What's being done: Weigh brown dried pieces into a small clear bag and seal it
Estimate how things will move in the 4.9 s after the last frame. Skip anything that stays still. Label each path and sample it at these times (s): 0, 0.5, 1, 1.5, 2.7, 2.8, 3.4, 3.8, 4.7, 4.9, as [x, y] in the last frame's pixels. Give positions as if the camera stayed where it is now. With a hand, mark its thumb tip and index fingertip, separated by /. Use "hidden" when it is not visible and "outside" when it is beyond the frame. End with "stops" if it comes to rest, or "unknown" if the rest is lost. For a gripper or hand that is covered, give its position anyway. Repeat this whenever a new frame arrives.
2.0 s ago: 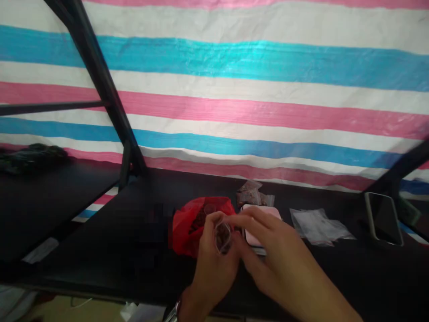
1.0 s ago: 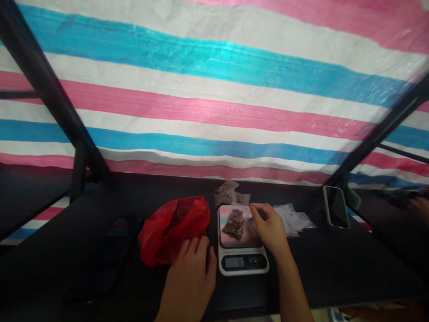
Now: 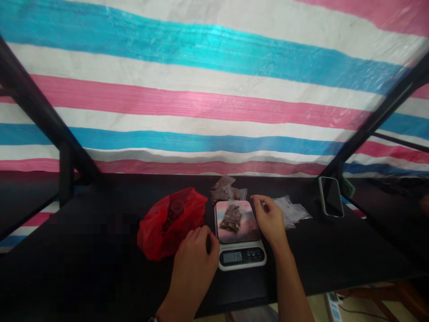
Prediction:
small clear bag of brown dried pieces: [231, 218] [231, 218] [231, 218] [232, 227] [154, 228] [156, 227] [189, 220] [232, 226] [239, 227] [239, 227]
left hand: [208, 235]/[213, 243] [211, 239]/[220, 236] [209, 238]/[216, 238] [214, 227]/[220, 223] [168, 221]/[181, 215] [169, 221]/[181, 216] [190, 222]/[203, 213] [212, 220]/[221, 213] [203, 222]/[213, 221] [204, 221]/[214, 221]
right hand: [255, 196]/[249, 199] [260, 191]/[249, 200] [246, 205]/[245, 211] [245, 208]/[244, 214] [165, 212]/[161, 218] [166, 212]/[161, 217] [205, 205]/[210, 197] [245, 206]/[247, 202] [256, 203]/[251, 203] [253, 203]/[249, 203]

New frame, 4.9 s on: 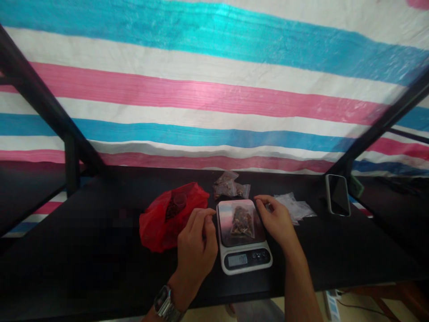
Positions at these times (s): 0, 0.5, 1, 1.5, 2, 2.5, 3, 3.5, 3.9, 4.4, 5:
small clear bag of brown dried pieces: [242, 223] [240, 223] [236, 223] [229, 226] [211, 214] [192, 216] [186, 216] [191, 215] [191, 217] [190, 221] [197, 219]
left hand: [206, 216]/[216, 217] [206, 218]/[216, 219] [205, 219]/[215, 222] [211, 213]/[217, 210] [206, 208]/[214, 208] [191, 206]/[195, 213] [182, 204]/[189, 212] [192, 205]/[197, 208] [192, 207]/[197, 211] [193, 210]/[198, 214] [198, 208]/[202, 212]
right hand: [257, 200]/[252, 199] [248, 201]/[244, 198] [243, 202]/[242, 196] [235, 199]/[237, 192] [222, 199]/[226, 188] [206, 203]/[207, 194] [204, 204]/[210, 189] [207, 203]/[213, 190] [208, 204]/[213, 192] [206, 209]/[210, 199] [205, 208]/[209, 198]

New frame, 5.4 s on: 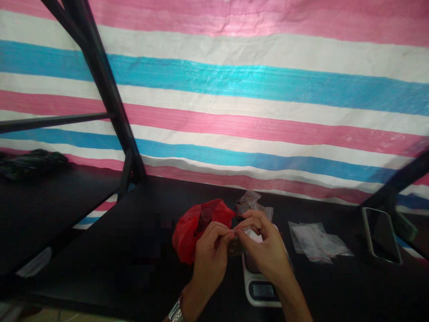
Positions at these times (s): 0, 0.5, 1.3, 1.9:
small clear bag of brown dried pieces: [235, 241] [244, 193] [246, 203] [246, 203]
small empty clear zip bag: hidden hidden [320, 245] [264, 272]
left hand: [232, 230]/[233, 241] [216, 239]/[227, 224] [227, 249]/[242, 248] [279, 276]/[272, 245]
right hand: [236, 229]/[240, 218] [253, 181]/[255, 182] [318, 255]/[312, 251] [268, 274]/[263, 282]

